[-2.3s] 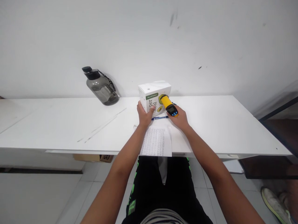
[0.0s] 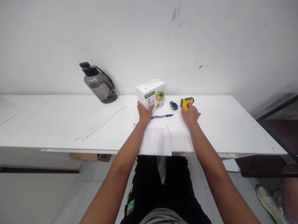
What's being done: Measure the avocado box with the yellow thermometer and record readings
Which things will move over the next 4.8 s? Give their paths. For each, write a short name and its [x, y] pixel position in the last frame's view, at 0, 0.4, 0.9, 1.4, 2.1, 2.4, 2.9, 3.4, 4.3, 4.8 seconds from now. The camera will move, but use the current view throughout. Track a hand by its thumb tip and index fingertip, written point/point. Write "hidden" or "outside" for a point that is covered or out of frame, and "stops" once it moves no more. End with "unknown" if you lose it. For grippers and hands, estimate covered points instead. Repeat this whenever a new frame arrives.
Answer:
blue pen: [162, 116] [162, 116] [169, 105] [177, 130] [172, 130] [173, 130] [173, 129] [174, 129] [175, 128] [178, 129]
right hand: [183, 111]/[186, 106] [168, 117]/[166, 111] [176, 107]/[174, 102] [168, 126]/[167, 130] [166, 127]/[167, 133] [166, 128]/[167, 133] [166, 128]/[168, 133] [167, 127]/[168, 132] [167, 127]/[170, 133] [169, 123]/[170, 127]

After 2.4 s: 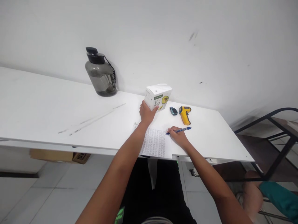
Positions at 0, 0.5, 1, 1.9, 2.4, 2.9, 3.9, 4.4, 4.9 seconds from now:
yellow infrared thermometer: [185, 114] [185, 114] [185, 114] [185, 114] [185, 114] [185, 114] [183, 112] [188, 107] [172, 110]
blue pen: [179, 131] [179, 130] [179, 130] [179, 130] [182, 131] [173, 131] [159, 123] stops
left hand: [157, 107]/[146, 99] [157, 107]/[146, 99] [157, 106]/[145, 99] [157, 106]/[145, 99] [157, 106]/[145, 99] [157, 107]/[145, 100] [154, 104]/[147, 102] [152, 102]/[147, 101] [155, 105]/[149, 102]
right hand: [168, 129]/[167, 134] [168, 129]/[168, 134] [169, 128]/[168, 133] [169, 128]/[170, 134] [172, 124]/[170, 129] [171, 126]/[170, 120] [179, 116]/[185, 114] [186, 108]/[183, 109] [171, 117]/[170, 111]

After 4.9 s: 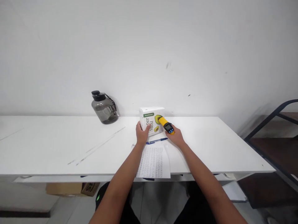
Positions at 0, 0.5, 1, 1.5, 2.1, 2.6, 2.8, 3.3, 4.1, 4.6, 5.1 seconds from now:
yellow infrared thermometer: [166, 126] [166, 126] [166, 126] [172, 122] [174, 122] stops
right hand: [167, 132]/[166, 127] [166, 133]/[166, 127] [167, 133]/[166, 129] [167, 127]/[170, 126] stops

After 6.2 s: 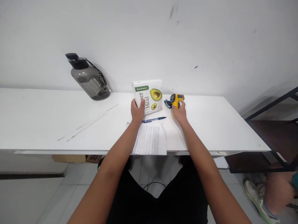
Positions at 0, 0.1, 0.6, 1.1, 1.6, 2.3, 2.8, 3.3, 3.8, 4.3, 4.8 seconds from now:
blue pen: [154, 119] [154, 119] [154, 119] [154, 119] [171, 117] [172, 128] [173, 128] [172, 127] [173, 127] [174, 128] [177, 126]
left hand: [143, 98]/[140, 99] [143, 98]/[140, 99] [143, 98]/[140, 99] [143, 98]/[140, 99] [144, 98]/[141, 100] [148, 101]/[142, 100] stops
right hand: [173, 105]/[179, 99] [174, 105]/[181, 100] [178, 107]/[180, 104] [162, 113]/[161, 112] [164, 117]/[168, 116] [159, 126]/[162, 132] [160, 127]/[163, 132] [160, 127]/[164, 133] [161, 126]/[165, 132] [162, 126]/[166, 133] [163, 122]/[165, 128]

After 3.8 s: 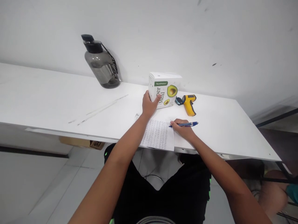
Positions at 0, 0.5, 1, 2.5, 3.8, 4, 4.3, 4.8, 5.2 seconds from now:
white avocado box: [164, 90] [164, 90] [164, 90] [161, 91] [164, 87] [164, 87] [160, 86] [158, 89] [159, 89]
yellow infrared thermometer: [189, 103] [189, 103] [189, 103] [194, 96] [176, 103] [176, 103] [184, 98] [191, 97] [191, 97]
blue pen: [184, 124] [185, 125] [188, 123] [164, 124] stops
left hand: [161, 95]/[153, 93] [161, 95]/[154, 93] [161, 94]/[154, 92] [158, 93]/[153, 93] [158, 98]/[149, 88] [158, 98]/[150, 88] [157, 94]/[144, 87] [155, 93]/[146, 91] [157, 94]/[147, 92]
right hand: [170, 122]/[174, 129] [171, 122]/[175, 129] [173, 118]/[174, 124] [189, 103]/[192, 100] [174, 110]/[175, 104] [174, 110]/[175, 104] [177, 103]/[180, 101] [182, 100]/[185, 102] [182, 100]/[186, 103]

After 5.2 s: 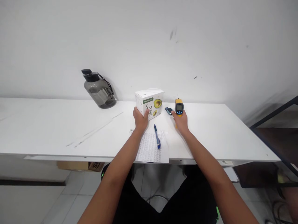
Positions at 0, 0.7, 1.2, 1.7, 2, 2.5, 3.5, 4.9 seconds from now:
yellow infrared thermometer: [179, 107] [180, 108] [181, 110] [179, 112] stops
blue pen: [157, 137] [157, 137] [157, 137] [157, 137] [157, 137] [163, 134] [175, 139] [175, 134]
right hand: [172, 111]/[176, 113] [174, 114]/[178, 108] [176, 116]/[181, 110] [176, 117]/[180, 113] [167, 117]/[167, 115] [161, 133]/[158, 131] [165, 132]/[166, 130] [164, 133]/[169, 139]

